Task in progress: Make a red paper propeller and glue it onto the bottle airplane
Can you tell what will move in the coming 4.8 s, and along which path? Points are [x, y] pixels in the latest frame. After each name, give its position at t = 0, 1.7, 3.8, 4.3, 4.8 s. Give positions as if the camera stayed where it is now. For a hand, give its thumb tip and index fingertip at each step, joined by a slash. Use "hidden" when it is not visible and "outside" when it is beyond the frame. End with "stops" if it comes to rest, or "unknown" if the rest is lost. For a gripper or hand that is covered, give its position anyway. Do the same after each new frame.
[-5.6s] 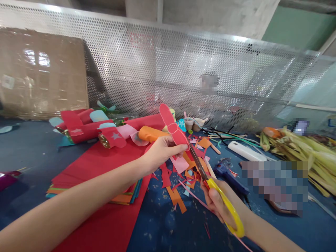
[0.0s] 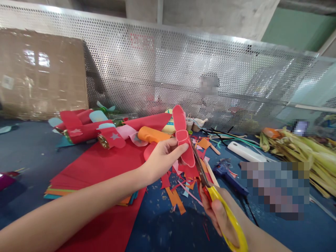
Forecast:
red paper propeller: [182, 136] [190, 145] [191, 148] stops
left hand: [190, 146]/[189, 155] [192, 151]/[196, 158] [194, 155]/[202, 162] [195, 155]/[205, 161] [196, 154]/[201, 160]
right hand: [212, 196]/[191, 187] [195, 195]/[187, 185] [188, 197]/[184, 190] [193, 198]/[188, 192] [195, 198]/[193, 197]

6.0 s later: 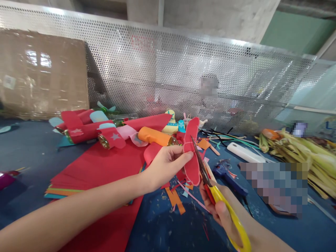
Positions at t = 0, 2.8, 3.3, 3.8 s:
red paper propeller: [190, 148] [192, 152] [192, 154] [190, 155]
yellow and red handled scissors: [211, 188] hidden hidden [203, 190]
left hand: [196, 153]/[201, 161] [197, 152]/[196, 158] [198, 154]/[194, 160] [189, 151]/[189, 161]

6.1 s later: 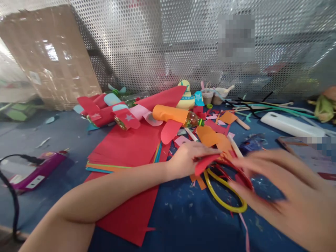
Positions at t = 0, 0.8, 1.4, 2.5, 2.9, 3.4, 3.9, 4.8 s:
red paper propeller: [211, 160] [218, 169] [225, 179] hidden hidden hidden hidden hidden
orange-wrapped bottle airplane: [175, 115] [175, 115] [173, 113] [193, 126] [211, 135] [211, 134] [209, 133] [207, 128]
left hand: [214, 159]/[222, 154] [217, 171]/[226, 164] [204, 123]/[204, 121] [204, 159]/[209, 161] [215, 175]/[223, 177] [213, 169]/[222, 174] [200, 150]/[203, 148] [204, 158]/[219, 152]
right hand: [232, 179]/[228, 161] [233, 163]/[228, 163] [220, 175]/[216, 177] [224, 172]/[220, 173] [220, 180]/[226, 167] [224, 171]/[223, 161] [227, 166]/[225, 155] [228, 165]/[219, 158]

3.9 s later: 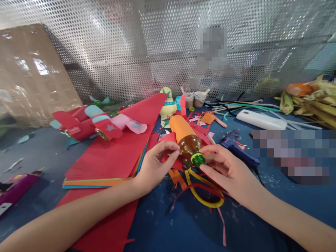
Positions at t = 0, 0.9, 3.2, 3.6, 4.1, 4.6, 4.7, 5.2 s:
blue hot glue gun: [239, 149] [239, 149] [245, 178] [245, 182] [242, 191] [245, 193] [245, 193] [243, 194]
left hand: [177, 154]/[180, 151] [182, 161]/[195, 153] [190, 177]/[191, 169] [193, 179]/[194, 169] stops
right hand: [202, 166]/[199, 156] [203, 164]/[197, 159] [236, 190]/[225, 177] [235, 196]/[222, 174] [234, 199]/[216, 176] [230, 207]/[217, 183] [232, 209]/[217, 183] [231, 206]/[214, 182]

